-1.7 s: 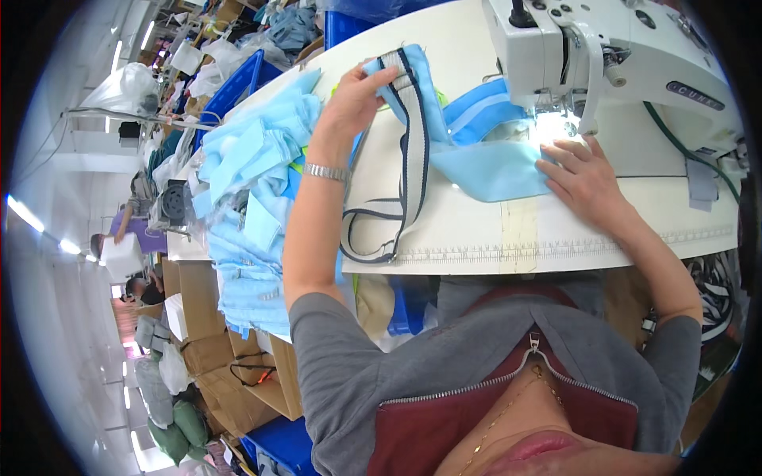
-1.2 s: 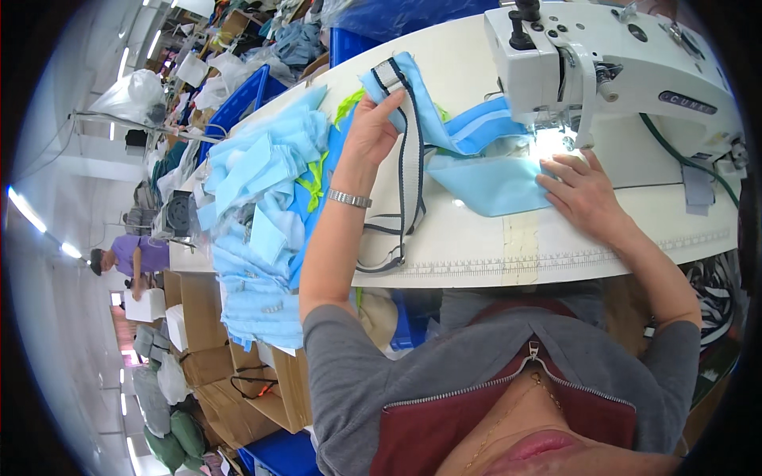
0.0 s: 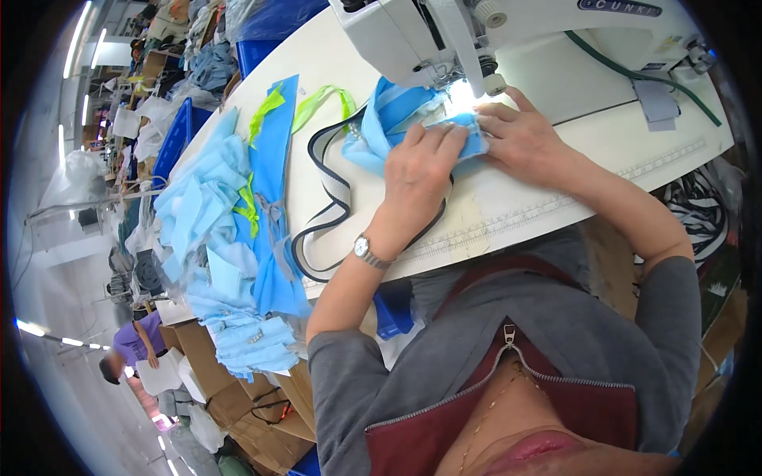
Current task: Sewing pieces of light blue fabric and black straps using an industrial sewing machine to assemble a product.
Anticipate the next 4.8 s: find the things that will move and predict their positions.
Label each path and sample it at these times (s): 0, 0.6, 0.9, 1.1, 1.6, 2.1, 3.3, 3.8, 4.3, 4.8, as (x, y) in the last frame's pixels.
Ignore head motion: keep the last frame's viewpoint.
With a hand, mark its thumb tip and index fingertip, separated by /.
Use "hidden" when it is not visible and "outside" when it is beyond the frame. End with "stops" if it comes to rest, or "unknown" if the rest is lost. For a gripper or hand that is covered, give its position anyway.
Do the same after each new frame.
left hand: (445, 155)/(460, 134) (441, 164)/(457, 142) (440, 154)/(451, 137) (441, 157)/(454, 134) (451, 166)/(460, 135) (453, 172)/(465, 140) (449, 170)/(462, 141) (453, 171)/(466, 155) (457, 167)/(466, 154) (467, 172)/(475, 158)
right hand: (482, 152)/(475, 140) (496, 160)/(490, 149) (495, 154)/(484, 144) (496, 154)/(485, 145) (498, 154)/(494, 150) (499, 156)/(495, 151) (482, 133)/(465, 125) (478, 141)/(465, 124) (476, 140)/(467, 120) (484, 149)/(472, 130)

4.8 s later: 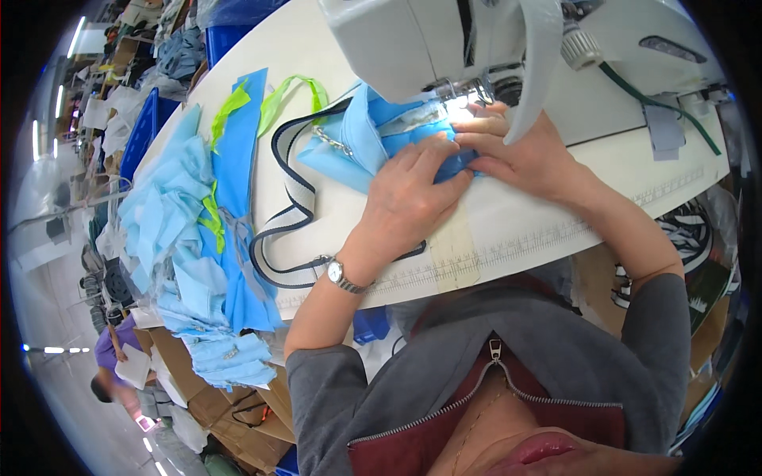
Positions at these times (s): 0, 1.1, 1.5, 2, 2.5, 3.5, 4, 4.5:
light blue fabric bag piece with attached black-edged strap: (374, 137) (438, 130) (449, 116) (416, 124) (384, 127) (394, 131) (372, 140) (366, 143)
left hand: (453, 191)/(464, 177) (403, 77)/(406, 72) outside (346, 5)/(347, 0) (325, 116)/(315, 95) (287, 141)/(287, 136) (221, 133)/(221, 118) (282, 215)/(271, 203)
right hand: (473, 165)/(461, 143) (508, 149)/(490, 127) (510, 158)/(491, 134) (500, 166)/(484, 140) (484, 153)/(471, 133) (510, 152)/(489, 131) (494, 153)/(477, 134) (454, 161)/(444, 143)

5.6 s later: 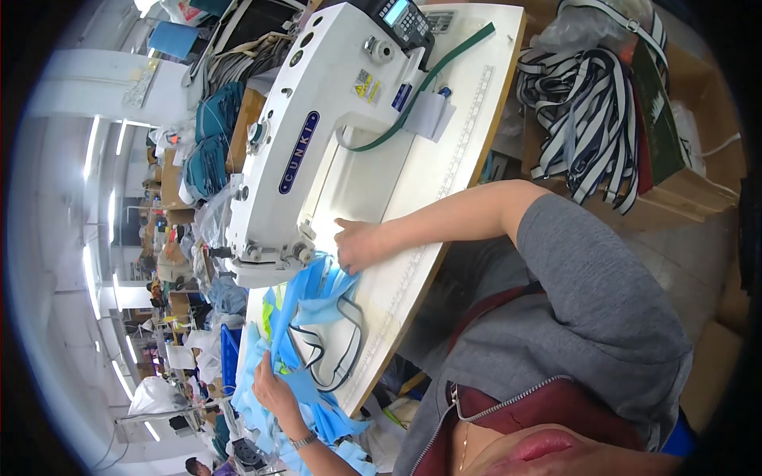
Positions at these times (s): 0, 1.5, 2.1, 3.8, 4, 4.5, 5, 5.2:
light blue fabric bag piece with attached black-edged strap: (310, 297) (326, 291) (326, 288) (321, 292) (322, 296) (320, 291) (322, 291) (330, 284)
left hand: (273, 375)/(267, 356) (351, 328)/(344, 327) (317, 308)/(324, 303) (345, 366)/(344, 365) (335, 359)/(330, 364) (306, 334)/(298, 325) (297, 303)/(273, 298) (306, 312)/(277, 307)
right hand: (354, 274)/(355, 268) (362, 259)/(355, 253) (361, 261)/(355, 254) (363, 260)/(356, 253) (366, 255)/(355, 249) (365, 257)/(356, 251) stops

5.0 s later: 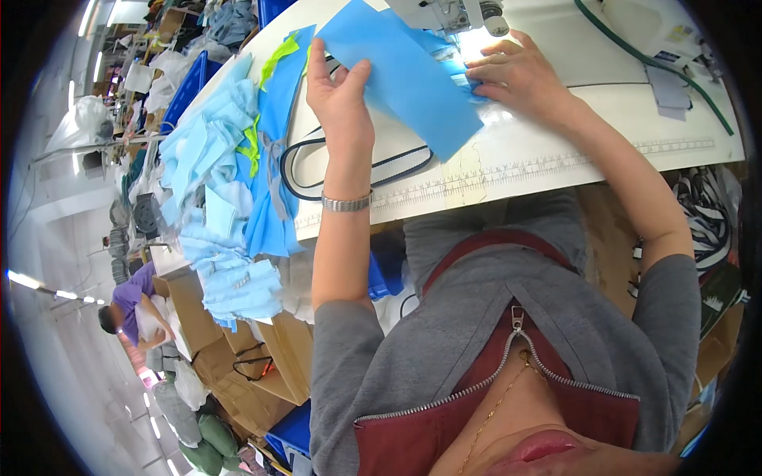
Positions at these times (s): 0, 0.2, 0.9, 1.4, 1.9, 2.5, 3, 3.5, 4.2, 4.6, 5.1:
light blue fabric bag piece with attached black-edged strap: (405, 74) (413, 74) (412, 48) (395, 73) (394, 72) (393, 73) (390, 74) (388, 74) (394, 71) stops
left hand: (368, 62)/(332, 34) (363, 81)/(332, 47) (423, 77)/(437, 61) (452, 102)/(454, 100) (453, 110)/(466, 81) (455, 110)/(466, 84) (458, 111)/(467, 84) (459, 111)/(468, 85) (459, 109)/(467, 89) (459, 118)/(473, 104) (458, 118)/(472, 105)
right hand: (479, 89)/(472, 73) (478, 88)/(472, 74) (485, 93)/(480, 80) (491, 104)/(476, 86) (492, 109)/(481, 92) (501, 105)/(493, 88) (500, 106)/(491, 88) (499, 104)/(492, 88) (492, 95)/(484, 82) (491, 97)/(482, 85) (491, 104)/(480, 85)

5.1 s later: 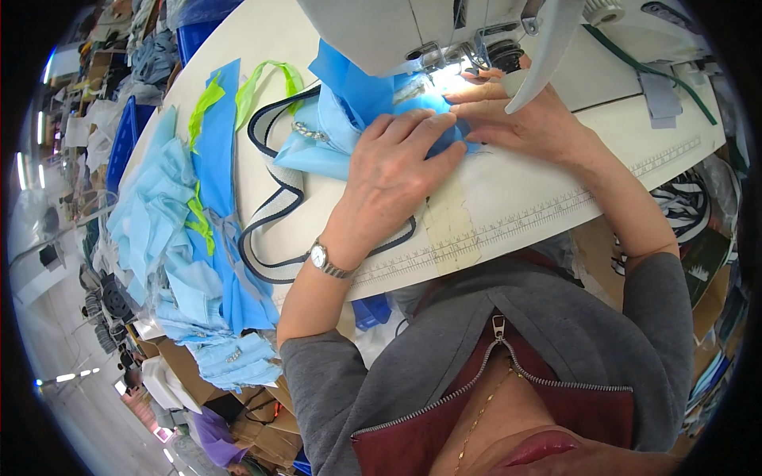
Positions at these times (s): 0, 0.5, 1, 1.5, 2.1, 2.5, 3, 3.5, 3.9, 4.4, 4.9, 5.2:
light blue fabric bag piece with attached black-edged strap: (348, 114) (350, 113) (353, 115) (348, 101) (342, 96) (340, 91) (345, 95) (343, 98) (339, 98) (341, 92) stops
left hand: (434, 164)/(451, 146) (444, 166)/(455, 151) (440, 166)/(454, 148) (429, 159)/(451, 137) (435, 151)/(452, 135) (433, 146)/(446, 131) (433, 146)/(445, 131) (435, 131)/(450, 117) (420, 128)/(437, 119) (433, 136)/(439, 122) (437, 139)/(443, 127) (434, 132)/(440, 122)
right hand: (470, 137)/(454, 114) (479, 151)/(458, 114) (476, 146)/(460, 118) (471, 128)/(461, 108) (469, 121)/(466, 101) (467, 115)/(454, 96) (467, 115)/(456, 97) (483, 96)/(470, 83) (482, 127)/(471, 115) (476, 120)/(473, 114) (475, 124)/(471, 121) (478, 110)/(469, 104)

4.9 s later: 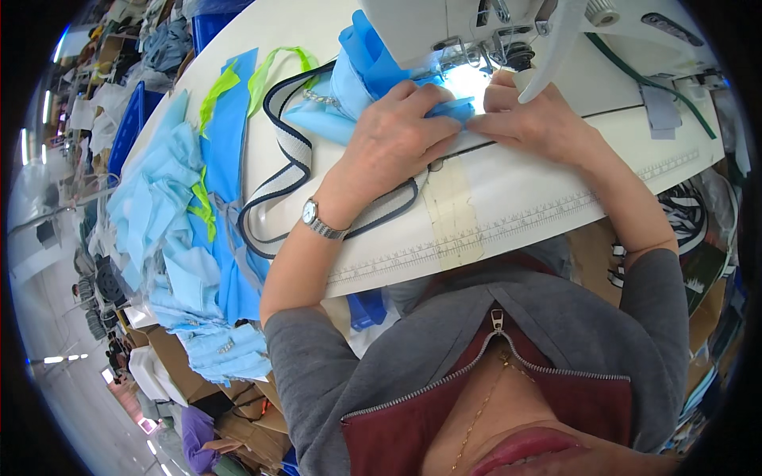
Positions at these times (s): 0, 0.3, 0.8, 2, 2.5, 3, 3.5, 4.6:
light blue fabric bag piece with attached black-edged strap: (360, 86) (359, 84) (362, 84) (362, 87) (366, 87) (363, 92) (355, 80) (348, 75)
left hand: (446, 137)/(453, 125) (445, 130)/(451, 121) (449, 136)/(457, 124) (446, 135)/(455, 123) (445, 143)/(456, 129) (438, 146)/(452, 133) (434, 128)/(445, 114) (427, 120)/(441, 108)
right hand: (483, 125)/(480, 122) (487, 112)/(479, 106) (510, 136)/(490, 133) (505, 132)/(483, 130) (500, 118)/(477, 111) (493, 114)/(468, 112) (487, 94)/(463, 96) (482, 100)/(478, 90)

